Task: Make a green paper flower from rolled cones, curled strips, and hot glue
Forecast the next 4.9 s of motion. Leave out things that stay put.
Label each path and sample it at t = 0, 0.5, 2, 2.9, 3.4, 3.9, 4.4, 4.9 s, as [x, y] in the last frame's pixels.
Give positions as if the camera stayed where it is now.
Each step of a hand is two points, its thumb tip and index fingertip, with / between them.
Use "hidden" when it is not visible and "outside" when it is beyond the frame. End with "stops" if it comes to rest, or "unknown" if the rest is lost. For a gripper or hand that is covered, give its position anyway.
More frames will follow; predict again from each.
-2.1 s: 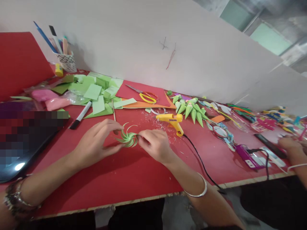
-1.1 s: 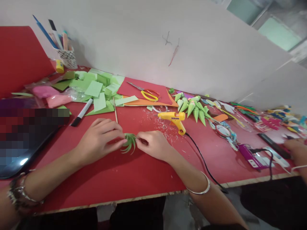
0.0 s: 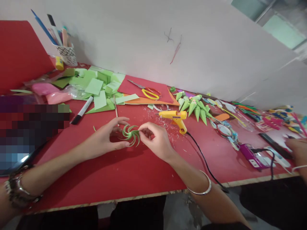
green curled paper flower: [131, 135] [128, 135] [127, 132] [127, 129] stops
left hand: [128, 142]/[130, 123] [127, 139]/[132, 120] [129, 137]/[132, 133] [124, 136]/[118, 144] [125, 135]/[119, 142] [125, 131]/[121, 139] stops
right hand: [141, 133]/[139, 133] [140, 134]/[139, 134] [139, 135]/[139, 135] [145, 134]/[140, 130] [145, 133]/[142, 132] [146, 132]/[143, 129] [145, 130]/[144, 128] [148, 128]/[142, 127]

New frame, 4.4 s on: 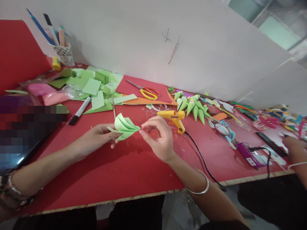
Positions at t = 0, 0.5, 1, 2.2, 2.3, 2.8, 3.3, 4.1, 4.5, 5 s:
right hand: [142, 130]/[142, 128] [145, 128]/[140, 127] [144, 129]/[141, 128] [146, 127]/[150, 134] [146, 127]/[149, 134] [148, 126]/[143, 125] [146, 126]/[146, 134] [146, 127]/[141, 133] [142, 130]/[139, 130] [141, 131]/[142, 133]

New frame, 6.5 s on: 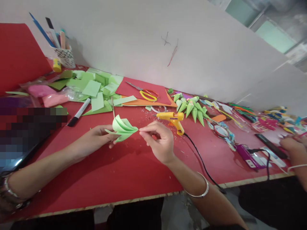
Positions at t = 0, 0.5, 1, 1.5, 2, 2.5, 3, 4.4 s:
green curled paper flower: [123, 129] [120, 125] [104, 111] [105, 113] [106, 114] [115, 122] [123, 130] [114, 118]
left hand: [122, 134]/[119, 142] [119, 131]/[115, 139] [110, 119]/[101, 126] [111, 119]/[105, 126] [112, 120]/[105, 126] unknown
right hand: [142, 133]/[140, 133] [130, 146]/[130, 147] [126, 164]/[121, 168] [129, 147]/[122, 145] [127, 153]/[129, 155] [136, 135]/[134, 122] [139, 134]/[135, 131] [151, 124]/[150, 124]

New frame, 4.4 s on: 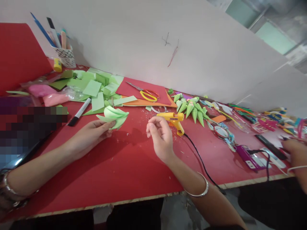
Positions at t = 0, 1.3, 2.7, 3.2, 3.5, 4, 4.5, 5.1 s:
green curled paper flower: [114, 118] [121, 132] [133, 133] [131, 135] [129, 138] [128, 136] [128, 131] [128, 136]
left hand: [115, 123]/[114, 128] [120, 138]/[121, 139] [95, 106]/[100, 111] [116, 127]/[119, 117] [126, 144]/[129, 125] [120, 133]/[121, 131] [120, 133]/[123, 136] [119, 133]/[119, 137]
right hand: [151, 124]/[150, 124] [138, 135]/[135, 127] [143, 129]/[140, 128] [140, 132]/[137, 131] [137, 136]/[136, 136] [137, 136]/[137, 137] [141, 131]/[138, 130] [137, 136]/[136, 134]

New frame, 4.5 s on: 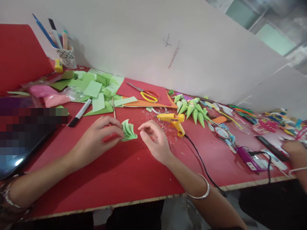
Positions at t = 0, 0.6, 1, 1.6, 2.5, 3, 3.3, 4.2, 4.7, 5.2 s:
green curled paper flower: [128, 132] [128, 137] [131, 137] [130, 135] [129, 138] [130, 141] [131, 141] [131, 139] [128, 140] [125, 136]
left hand: [120, 134]/[123, 137] [120, 134]/[120, 138] [119, 134]/[121, 135] [125, 144]/[129, 127] [124, 145]/[130, 134] [124, 144]/[126, 143] [123, 143]/[126, 144] [123, 141]/[124, 144] [108, 123]/[110, 123] [106, 115]/[106, 103]
right hand: [141, 132]/[139, 131] [138, 137]/[136, 135] [139, 136]/[138, 136] [138, 137]/[137, 133] [128, 147]/[129, 128] [126, 148]/[126, 141] [126, 149]/[125, 139] [126, 148]/[126, 141] [123, 150]/[123, 138] [121, 149]/[122, 132]

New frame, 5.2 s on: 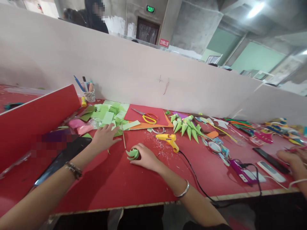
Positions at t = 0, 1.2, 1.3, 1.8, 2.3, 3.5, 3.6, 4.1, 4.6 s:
green rolled paper cone: hidden [123, 133] [123, 133] [137, 128] [132, 145] [127, 137] [126, 138] [130, 140] [130, 140]
green rolled paper cone: [115, 133] [119, 135] [118, 135] [100, 132] [105, 133] stops
yellow hot glue gun: [169, 140] [169, 140] [169, 140] [169, 140] [169, 140] [169, 134] [165, 134] [153, 136] [152, 135]
left hand: [119, 138]/[119, 129] [124, 136]/[123, 135] [124, 136]/[122, 136] [112, 135]/[110, 130] [135, 152]/[134, 147] [125, 141]/[123, 136] [124, 141]/[123, 136] [127, 143]/[125, 139] [127, 142]/[126, 138]
right hand: [131, 164]/[131, 151] [124, 135]/[122, 135] [125, 135]/[123, 136] [142, 131]/[141, 131] [137, 151]/[133, 152] [167, 143]/[172, 137] [160, 144]/[170, 136] [153, 143]/[159, 136] [158, 143]/[158, 137]

